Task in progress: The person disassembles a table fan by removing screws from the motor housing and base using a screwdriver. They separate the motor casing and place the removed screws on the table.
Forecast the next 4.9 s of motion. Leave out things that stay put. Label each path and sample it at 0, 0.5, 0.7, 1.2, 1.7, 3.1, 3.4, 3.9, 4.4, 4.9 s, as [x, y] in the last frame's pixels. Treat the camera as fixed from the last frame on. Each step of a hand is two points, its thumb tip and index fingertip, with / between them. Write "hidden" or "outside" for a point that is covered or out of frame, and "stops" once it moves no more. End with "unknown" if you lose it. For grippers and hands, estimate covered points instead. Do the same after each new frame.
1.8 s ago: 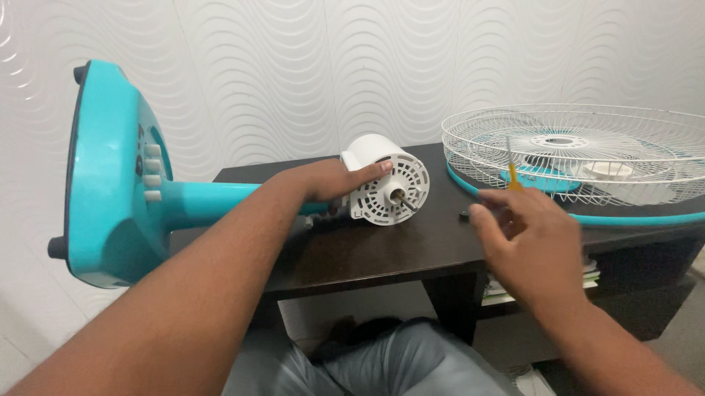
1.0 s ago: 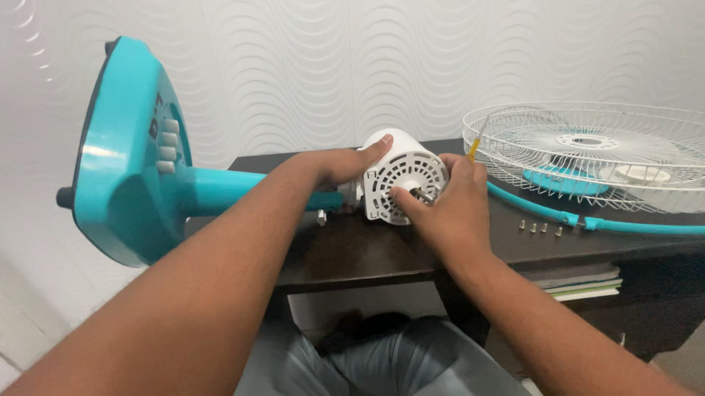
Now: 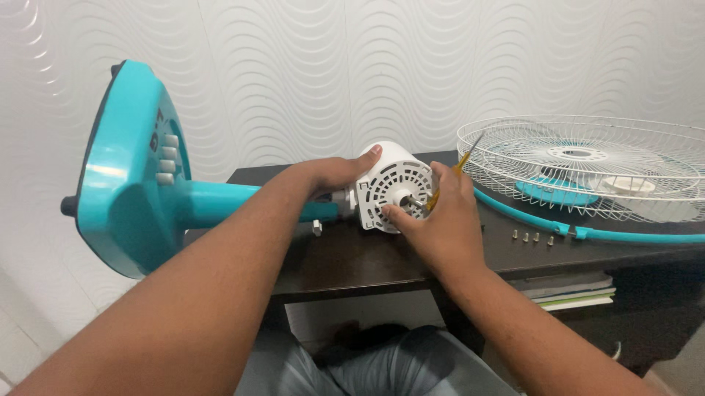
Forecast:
teal table fan with white motor housing: [226, 204] [226, 199] [232, 191] [238, 188] [244, 188] [251, 170] [246, 168] [247, 166] [247, 173] [252, 173]
yellow screwdriver: [457, 169] [455, 176] [456, 174] [459, 173] [461, 177] [445, 200] [442, 200] [442, 203] stops
left hand: [381, 148]/[365, 180] [382, 151]/[348, 174] [367, 155]/[348, 170] [367, 172]/[355, 165] [371, 185]/[354, 170] [365, 199]/[350, 169] [347, 198]/[348, 181] [339, 206]/[354, 189] [369, 197]/[362, 190] [363, 204]/[359, 207]
right hand: [386, 211]/[438, 167] [386, 212]/[437, 173] [384, 214]/[438, 177] [382, 211]/[440, 183] [384, 207]/[442, 183] [408, 201]/[434, 195] [406, 201]/[433, 195] [408, 201]/[437, 196] [407, 201]/[438, 194] [407, 210]/[440, 200]

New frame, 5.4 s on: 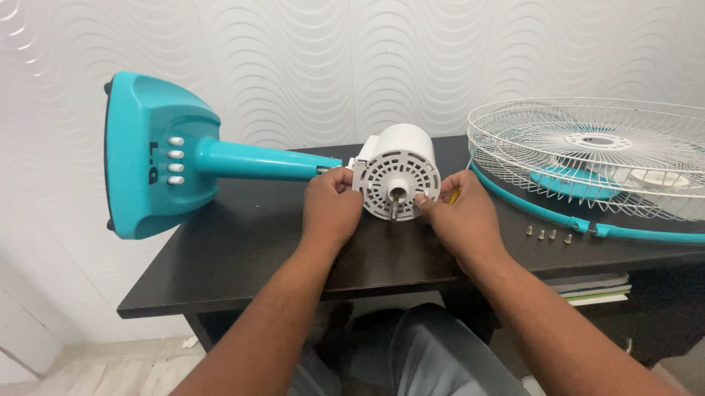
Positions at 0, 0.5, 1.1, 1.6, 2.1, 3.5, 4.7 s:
yellow screwdriver: [456, 192] [463, 186] [462, 177] [454, 169] [466, 165] [472, 161] [476, 149]
left hand: [356, 192]/[363, 186] [353, 203]/[363, 190] [370, 212]/[372, 178] [371, 214]/[375, 177] [372, 213]/[370, 184] [372, 212]/[372, 170] [379, 221]/[367, 166]
right hand: [416, 198]/[437, 192] [425, 200]/[440, 174] [406, 182]/[438, 173] [406, 180]/[440, 169] [408, 179]/[438, 173] [432, 176]/[439, 175] [430, 173]/[445, 174]

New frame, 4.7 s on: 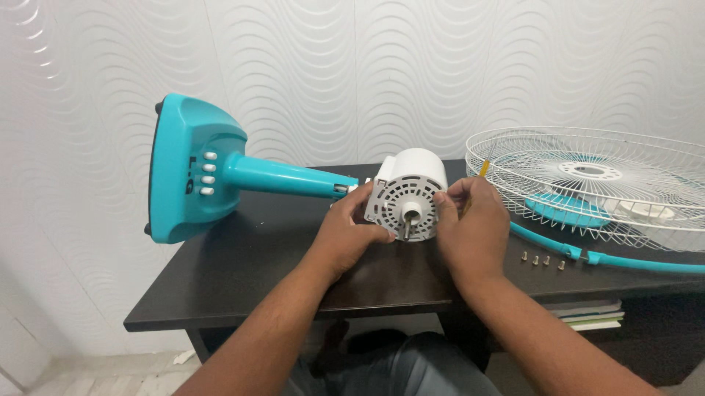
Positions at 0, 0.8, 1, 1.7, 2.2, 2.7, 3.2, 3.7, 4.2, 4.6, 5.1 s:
teal table fan with white motor housing: [275, 177] [277, 176] [277, 177] [277, 178] [278, 178] [272, 182] [271, 182] [264, 192] [269, 187] [265, 189] [256, 187]
yellow screwdriver: [484, 173] [480, 172] [478, 174] [464, 189] [467, 202] [466, 210] [462, 213] [462, 212] [464, 214] [465, 172] [399, 141]
left hand: [389, 240]/[377, 186] [387, 233]/[379, 189] [386, 232]/[379, 187] [409, 239]/[385, 190] [411, 239]/[378, 190] [403, 236]/[363, 194] [413, 235]/[380, 223] [421, 238]/[383, 228] [419, 235]/[363, 205] [400, 205]/[360, 184] [365, 166]/[344, 184]
right hand: [439, 195]/[453, 196] [433, 197]/[452, 198] [432, 197]/[451, 197] [419, 203]/[444, 196] [424, 211]/[447, 200] [436, 208]/[450, 209] [422, 222]/[447, 204] [420, 221]/[443, 207] [429, 225]/[445, 208] [426, 201]/[439, 183] [370, 195]/[393, 176]

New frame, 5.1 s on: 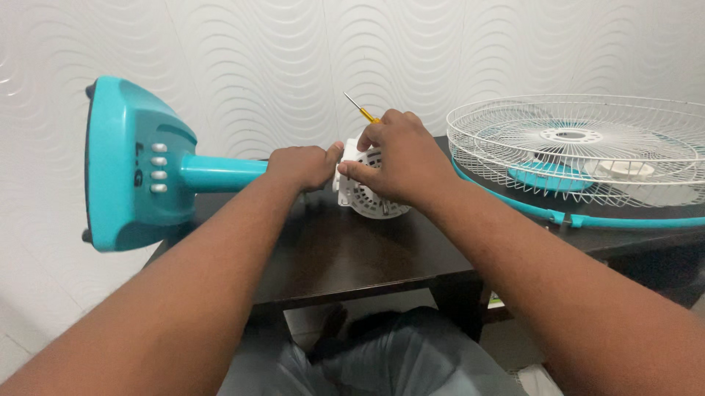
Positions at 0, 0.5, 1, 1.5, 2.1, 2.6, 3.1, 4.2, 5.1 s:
teal table fan with white motor housing: [229, 175] [226, 171] [229, 172] [228, 174] [227, 176] [228, 175] [222, 176] [226, 190] [226, 191]
yellow screwdriver: [370, 117] [370, 117] [420, 134] [420, 148] [425, 145] [445, 175] [440, 176] [443, 187] [441, 176]
left hand: [341, 147]/[323, 167] [339, 145]/[320, 169] [337, 148]/[318, 174] [335, 148]/[318, 173] [336, 148]/[316, 172] [336, 149]/[320, 171] [339, 203]/[336, 150] [351, 191]/[340, 171] [356, 200]/[340, 175]
right hand: [345, 174]/[368, 154] [349, 182]/[366, 150] [405, 192]/[405, 150] [395, 194]/[410, 170] [401, 198]/[418, 169] [398, 202]/[420, 175] [401, 197]/[425, 186] [387, 180]/[428, 171] [387, 185]/[427, 180]

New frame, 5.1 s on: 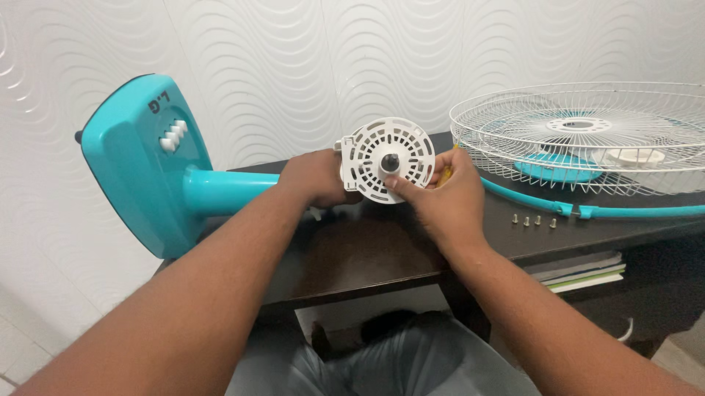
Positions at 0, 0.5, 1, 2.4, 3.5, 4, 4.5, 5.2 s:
yellow screwdriver: [447, 169] [409, 104] [390, 116] [462, 177] [442, 173] hidden hidden hidden
right hand: [392, 181]/[433, 174] [369, 209]/[403, 109] [379, 211]/[381, 115] [407, 183]/[428, 169] [403, 177]/[423, 174] [401, 178]/[407, 179] [406, 166]/[416, 172] [407, 164]/[437, 158]

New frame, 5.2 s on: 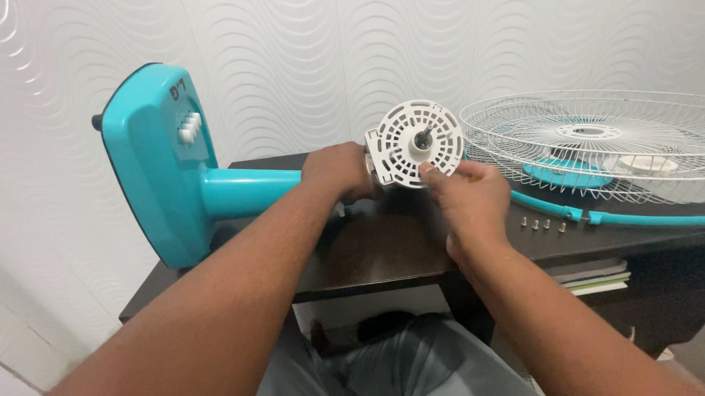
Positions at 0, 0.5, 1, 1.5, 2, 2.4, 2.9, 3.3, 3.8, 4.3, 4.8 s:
yellow screwdriver: hidden [447, 97] [452, 94] [450, 92] [486, 110] [501, 170] [515, 172] [518, 160] [515, 151] [507, 134] [503, 142]
left hand: [377, 197]/[367, 169] [379, 195]/[364, 174] [382, 198]/[368, 175] [381, 197]/[365, 178] [378, 201]/[367, 179] [377, 199]/[359, 185] [371, 203]/[358, 188] [376, 204]/[359, 187] stops
right hand: [423, 163]/[452, 158] [416, 206]/[440, 104] [419, 207]/[442, 103] [419, 208]/[439, 104] [425, 205]/[465, 103] [488, 183]/[473, 168] [508, 176]/[508, 166] [503, 165]/[513, 164] [502, 153]/[512, 161] [501, 131]/[508, 146] [499, 134]/[499, 147]

